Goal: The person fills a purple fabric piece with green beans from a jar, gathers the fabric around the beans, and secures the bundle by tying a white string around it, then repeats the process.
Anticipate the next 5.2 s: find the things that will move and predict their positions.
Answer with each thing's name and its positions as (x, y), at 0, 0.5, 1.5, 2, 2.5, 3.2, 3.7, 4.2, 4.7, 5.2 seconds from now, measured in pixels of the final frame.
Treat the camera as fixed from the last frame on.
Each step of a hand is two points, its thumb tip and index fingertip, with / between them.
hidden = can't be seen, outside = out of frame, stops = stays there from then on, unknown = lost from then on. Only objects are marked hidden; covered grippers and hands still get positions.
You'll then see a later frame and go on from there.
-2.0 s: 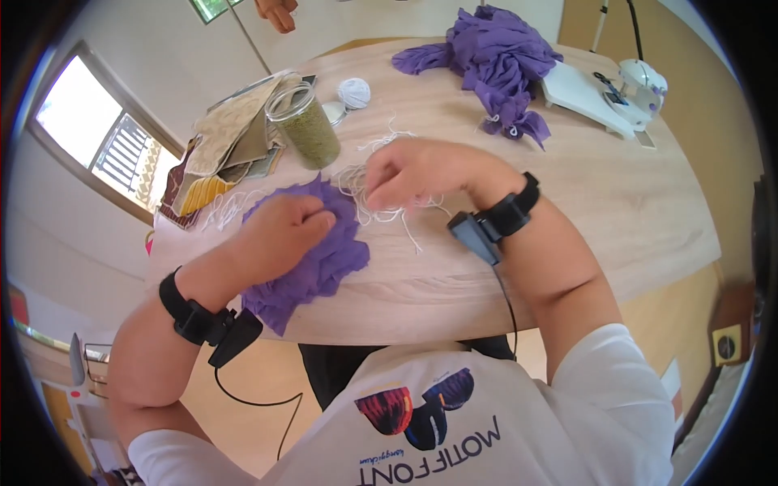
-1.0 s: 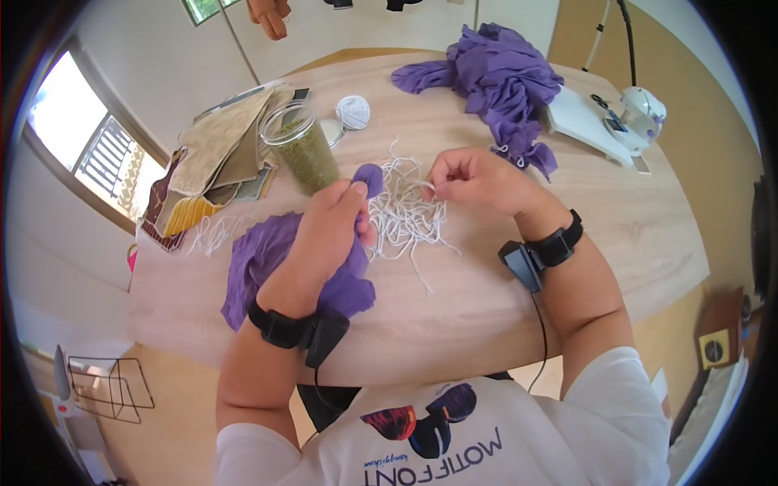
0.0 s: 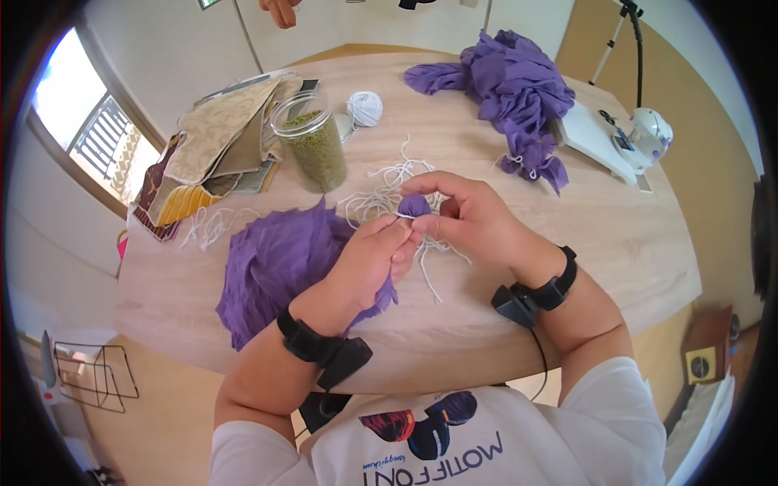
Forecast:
purple fabric bundle: (413, 207) (413, 222) (396, 376) (395, 404) (422, 390) (442, 400) (444, 404) (421, 387) (415, 358) (440, 341)
short white string: (406, 216) (419, 220) (419, 347) (406, 378) (446, 353) (453, 348) (445, 367) (421, 367) (430, 348) (424, 359)
left hand: (410, 220)/(417, 237) (413, 230)/(418, 250) (396, 393)/(385, 398) (397, 424)/(384, 422) (409, 394)/(403, 386) (434, 404)/(426, 395) (435, 399)/(435, 394) (413, 375)/(410, 363) (406, 343)/(396, 345) (425, 344)/(415, 342)
right hand: (420, 224)/(406, 197) (431, 234)/(423, 235) (416, 361)/(396, 364) (403, 386)/(382, 395) (441, 370)/(420, 376) (457, 364)/(439, 360) (447, 378)/(443, 371) (435, 378)/(434, 369) (446, 371)/(451, 360) (427, 386)/(407, 384)

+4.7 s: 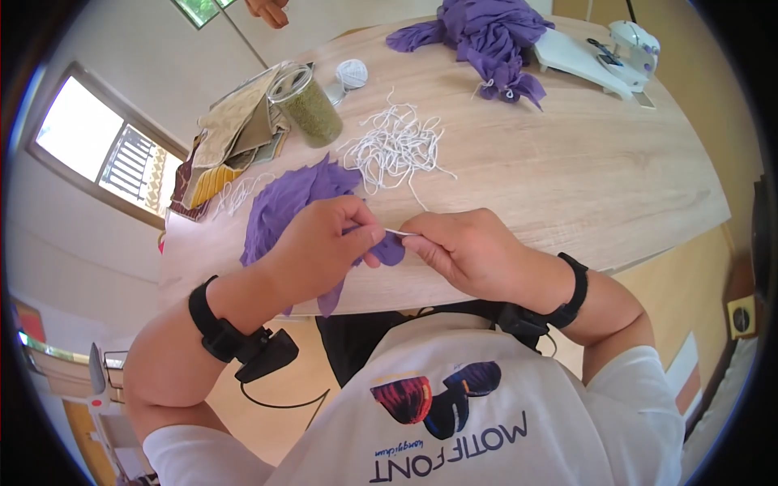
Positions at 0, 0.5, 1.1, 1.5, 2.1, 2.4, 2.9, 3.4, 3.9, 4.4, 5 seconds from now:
purple fabric bundle: (388, 249) (402, 223) (412, 314) (401, 328) (401, 332) (392, 340) (386, 345) (380, 312) (371, 290) (373, 292) (360, 292)
short white string: (396, 233) (393, 246) (423, 281) (413, 300) (405, 315) (405, 328) (406, 324) (397, 287) (355, 267) (367, 264) (363, 272)
left hand: (376, 233)/(370, 238) (385, 224)/(379, 226) (390, 313)/(394, 307) (379, 322)/(388, 318) (386, 329)/(390, 326) (386, 333)/(392, 331) (393, 328)/(394, 322) (383, 295)/(383, 289) (369, 276)/(366, 269) (377, 278)/(374, 273) (363, 280)/(355, 273)
right hand: (410, 251)/(416, 243) (404, 280)/(386, 279) (427, 290)/(396, 279) (415, 308)/(403, 299) (429, 314)/(418, 313) (435, 322)/(429, 324) (431, 320)/(419, 320) (418, 282)/(385, 248) (389, 275)/(380, 253) (391, 263)/(391, 261) (413, 285)/(384, 279)

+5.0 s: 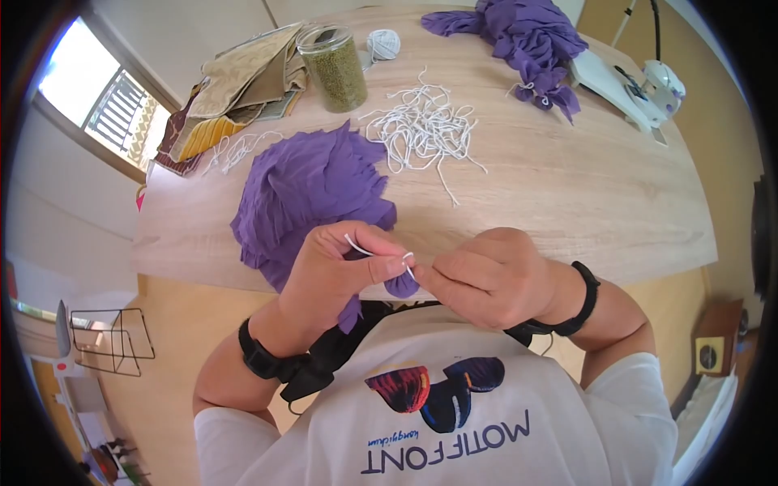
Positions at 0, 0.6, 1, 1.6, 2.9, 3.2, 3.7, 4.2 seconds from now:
purple fabric bundle: (400, 283) (418, 299) (420, 258) (410, 266) (429, 177) (438, 154) (444, 151) (446, 158)
short white string: (405, 260) (425, 285) (430, 290) (424, 298) (441, 207) (442, 180) (437, 185) (437, 193)
left hand: (404, 270)/(397, 261) (413, 284)/(416, 277) (405, 274)/(423, 267) (404, 285)/(408, 291) (431, 190)/(413, 197) (428, 151)/(416, 164) (432, 145)/(419, 156) (433, 153)/(421, 159)
right hand: (454, 280)/(430, 271) (436, 286)/(441, 279) (438, 277)/(444, 274) (437, 289)/(430, 282) (455, 213)/(464, 199) (456, 192)/(463, 177) (453, 190)/(466, 188) (453, 197)/(472, 195)

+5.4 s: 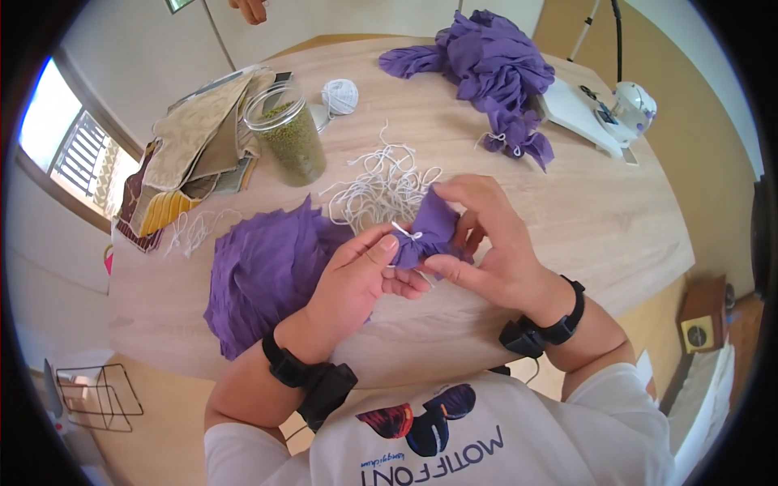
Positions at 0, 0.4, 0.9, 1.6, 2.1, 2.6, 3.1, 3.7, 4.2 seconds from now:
purple fabric bundle: (422, 239) (418, 252) (425, 271) (423, 263) (418, 263) (407, 277) (399, 253) (442, 179) (480, 115)
short white string: (411, 234) (423, 251) (393, 267) (414, 257) (403, 257) (397, 266) (388, 248) (427, 184) hidden
left hand: (389, 241)/(412, 227) (417, 272)/(419, 237) (423, 285)/(414, 260) (419, 284)/(427, 256) (411, 271)/(426, 273) (401, 270)/(418, 274) (380, 254)/(409, 238) (384, 241)/(400, 227) (392, 252)/(405, 245)
right hand: (431, 255)/(441, 220) (430, 269)/(426, 240) (432, 274)/(426, 260) (445, 271)/(431, 246) (435, 247)/(417, 240) (426, 273)/(418, 262) (405, 254)/(400, 247) (447, 187)/(445, 171) (485, 115)/(477, 106)

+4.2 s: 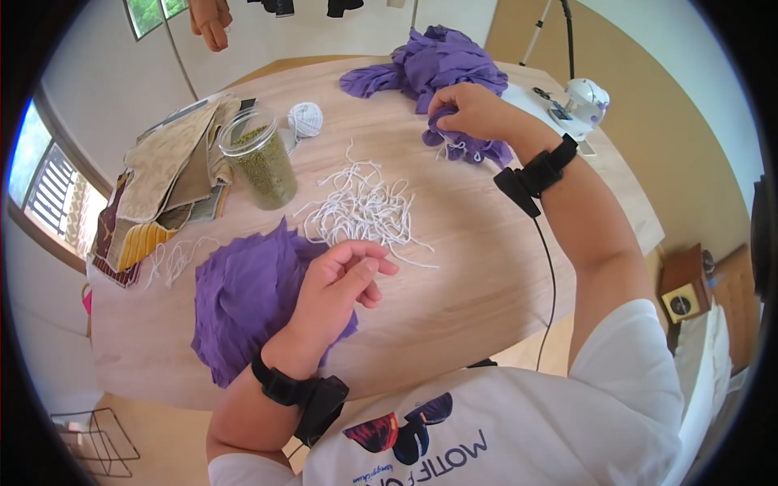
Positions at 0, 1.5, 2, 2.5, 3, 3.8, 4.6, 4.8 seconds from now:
purple fabric bundle: (440, 126) (468, 141) stops
purple fabric piece: hidden (246, 309) (230, 319) (194, 361) (239, 321) (238, 260) (223, 263) (223, 264)
left hand: (372, 261)/(383, 253) (395, 399)/(395, 396) (332, 391)/(342, 379) (251, 311)/(258, 296) (280, 288)/(271, 241) (252, 255)/(245, 217) (209, 245)/(230, 218) (209, 243)/(232, 217)
right hand: (444, 126)/(437, 118) (297, 268)/(283, 266) (229, 280)/(228, 268) (226, 342)/(221, 328) (304, 359)/(300, 350) (275, 205)/(272, 172) (255, 160)/(249, 153) (258, 149)/(251, 147)

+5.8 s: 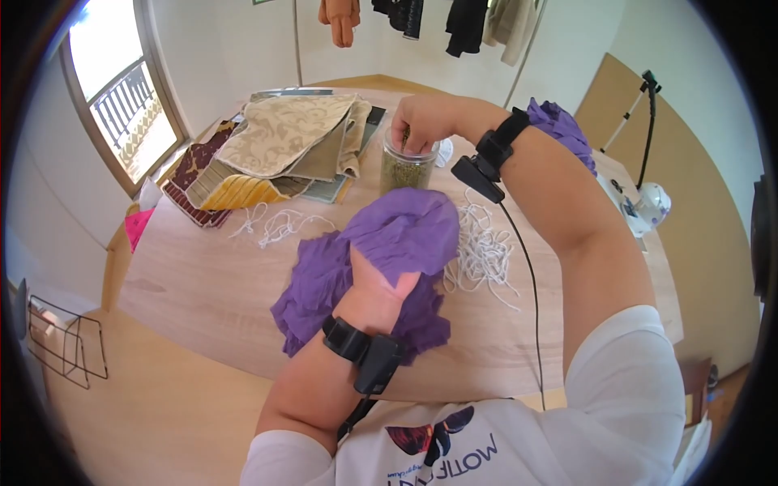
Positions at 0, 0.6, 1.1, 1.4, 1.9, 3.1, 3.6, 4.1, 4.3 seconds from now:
purple fabric piece: (404, 231) (410, 224) (427, 258) (435, 256) (494, 277) (520, 236) (505, 264) (484, 245) (492, 253)
handful of green beans: (405, 139) (411, 137) (419, 246) (428, 255) (493, 287) hidden hidden hidden hidden
left hand: (396, 212)/(414, 200) (397, 203)/(425, 189) (397, 225)/(422, 208) (423, 223)/(446, 213) (498, 262)/(511, 254) (505, 255)/(518, 239) (514, 295)/(512, 264) (509, 252)/(501, 228) (521, 260)/(510, 223)
right hand: (409, 154)/(402, 151) (415, 168)/(403, 162) (432, 233)/(419, 224) (480, 276)/(467, 249) (495, 310)/(486, 257) (526, 241)/(519, 225) (505, 283)/(504, 264) (512, 276)/(498, 243) (494, 301)/(480, 261)

